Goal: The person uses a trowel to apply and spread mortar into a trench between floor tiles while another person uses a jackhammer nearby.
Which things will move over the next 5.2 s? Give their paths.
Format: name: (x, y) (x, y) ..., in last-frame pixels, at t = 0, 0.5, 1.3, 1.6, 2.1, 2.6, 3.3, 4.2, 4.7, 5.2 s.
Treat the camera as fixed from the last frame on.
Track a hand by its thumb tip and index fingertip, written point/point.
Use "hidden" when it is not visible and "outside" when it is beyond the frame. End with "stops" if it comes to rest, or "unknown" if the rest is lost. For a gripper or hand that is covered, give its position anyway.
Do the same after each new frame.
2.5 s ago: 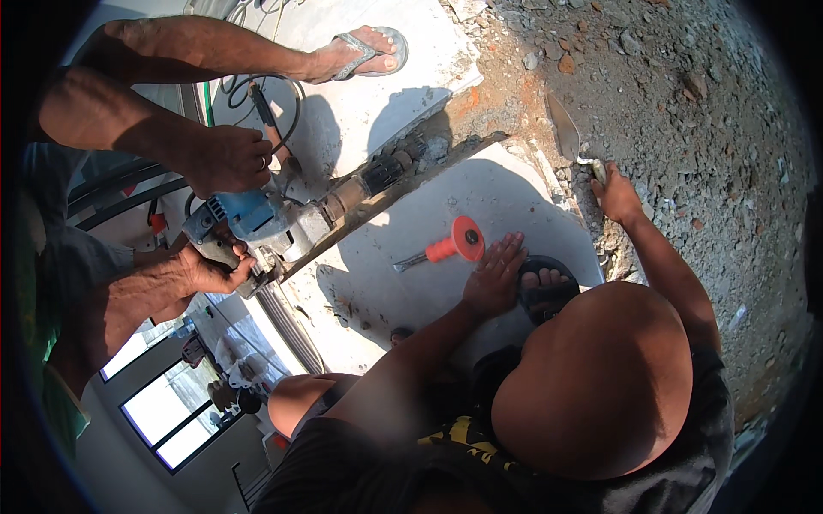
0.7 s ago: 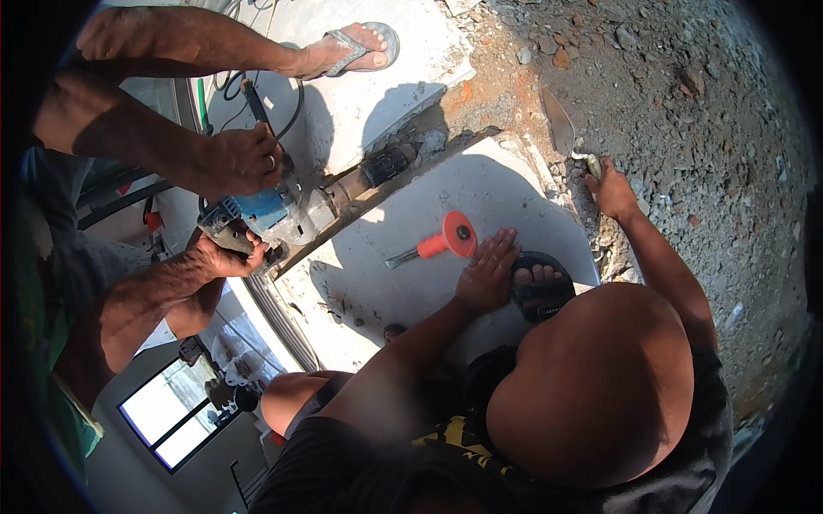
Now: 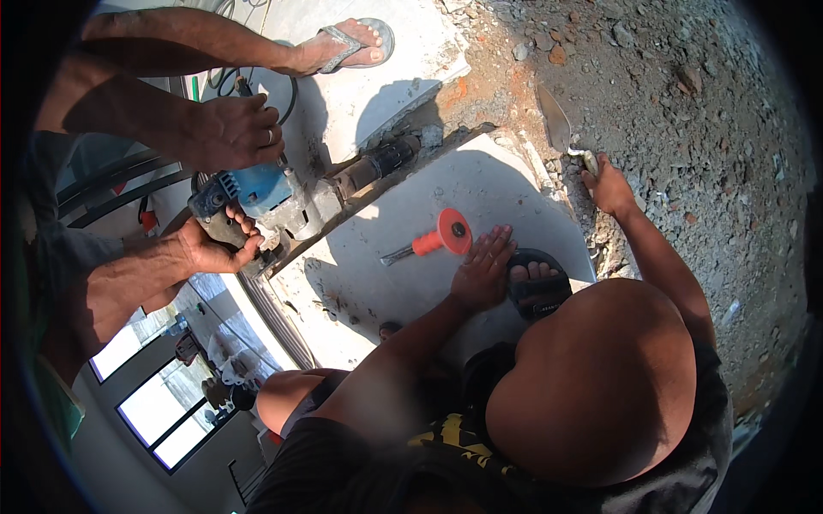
metal trowel with pale handle: (562, 135) (560, 133) (502, 105) (433, 134) (480, 86) (522, 89) (515, 78) (502, 97) (500, 96) (488, 104)
right hand: (586, 173)/(602, 154) (586, 171)/(601, 153) (551, 80)/(545, 66) (480, 114)/(476, 107) (536, 75)/(547, 67) (565, 67)/(572, 60) (554, 78)/(577, 66) (540, 99)/(559, 111) (575, 133)/(566, 114) (563, 122)/(546, 111)

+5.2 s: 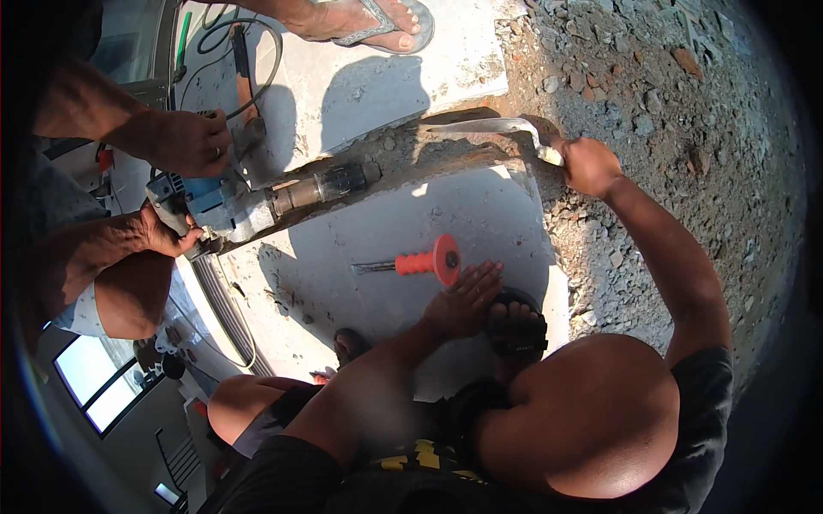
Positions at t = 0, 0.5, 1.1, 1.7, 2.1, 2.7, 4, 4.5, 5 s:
metal trowel with pale handle: (502, 126) (491, 134) (511, 137) (573, 159) (576, 155) (568, 164) stops
right hand: (572, 167)/(557, 149) (557, 166)/(546, 155) (576, 172)/(568, 162) (595, 221)/(606, 206) (591, 215)/(603, 206) (584, 220)/(597, 211) stops

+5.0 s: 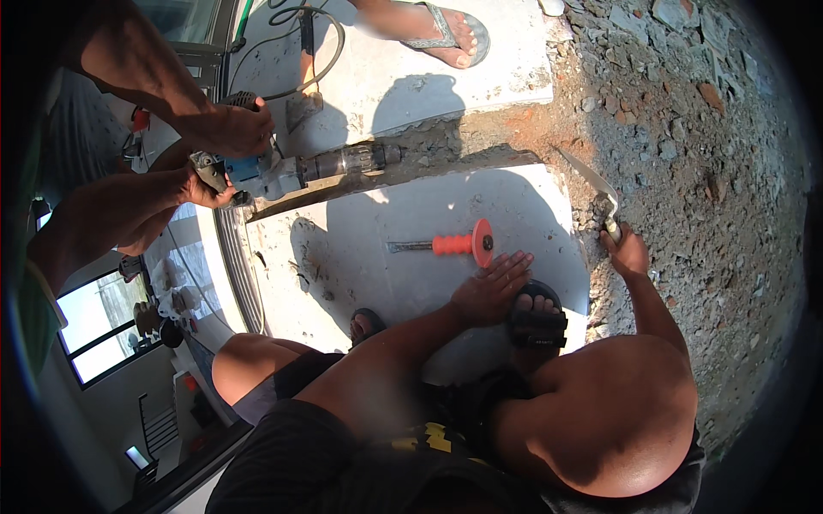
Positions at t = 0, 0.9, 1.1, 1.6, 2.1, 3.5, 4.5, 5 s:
metal trowel with pale handle: (597, 181) (599, 182) (599, 182) (598, 182) (577, 144) (431, 136) (613, 127) (455, 143)
right hand: (604, 235)/(619, 232) (605, 232)/(621, 233) (604, 231)/(621, 233) (608, 231)/(623, 231) (612, 195)/(623, 181) (499, 143)/(484, 137) (637, 152)/(635, 141) (506, 141)/(500, 137)

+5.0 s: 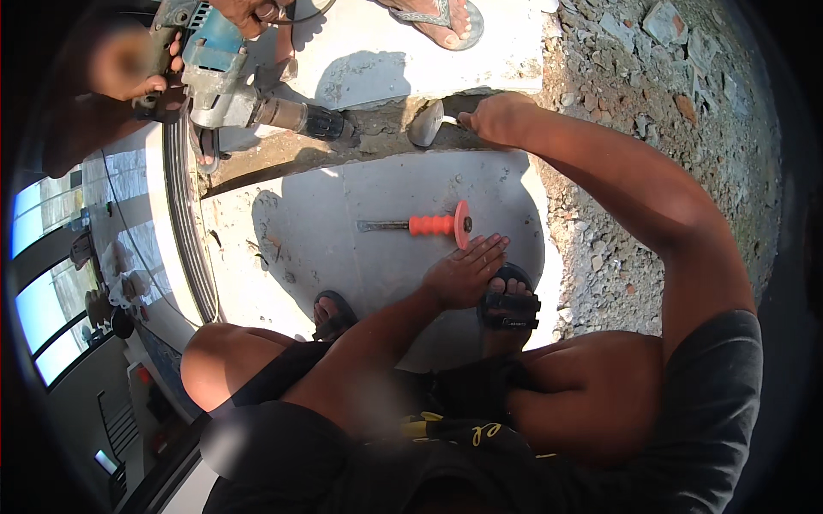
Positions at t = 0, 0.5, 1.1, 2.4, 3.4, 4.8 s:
metal trowel with pale handle: (433, 122) (544, 113) (524, 117) (562, 122) (585, 121) (579, 126)
right hand: (487, 125)/(479, 120) (604, 129)/(589, 122) (581, 127)/(563, 121) (612, 143)/(602, 139) (640, 151)/(629, 149) (621, 155)/(616, 151)

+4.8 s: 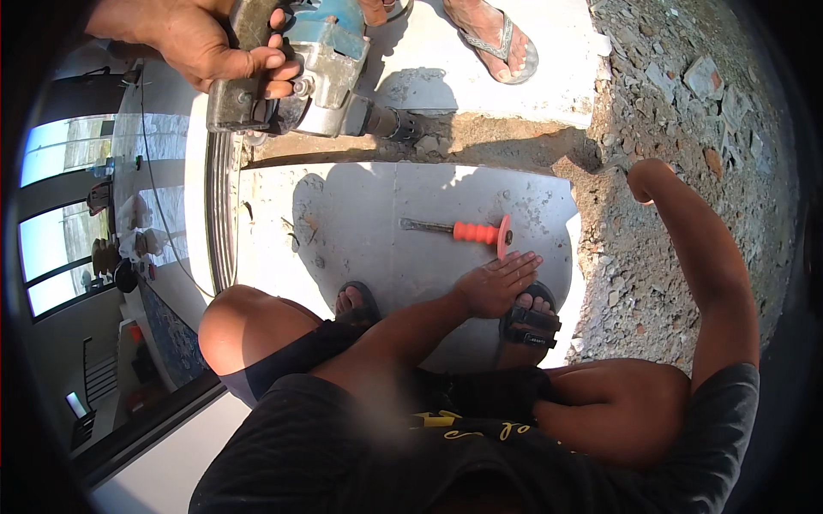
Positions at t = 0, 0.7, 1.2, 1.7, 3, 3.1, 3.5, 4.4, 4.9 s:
metal trowel with pale handle: (617, 167) (539, 121) (425, 136) (507, 130) (542, 140) (516, 130) (507, 139) (612, 172) (622, 176)
right hand: (652, 199)/(648, 195) (584, 158)/(579, 140) (467, 151)/(466, 143) (561, 163)/(554, 152) (575, 157)/(571, 147) (561, 153)/(553, 141) (554, 163)/(545, 158) (652, 210)/(647, 202) (664, 212)/(656, 212)

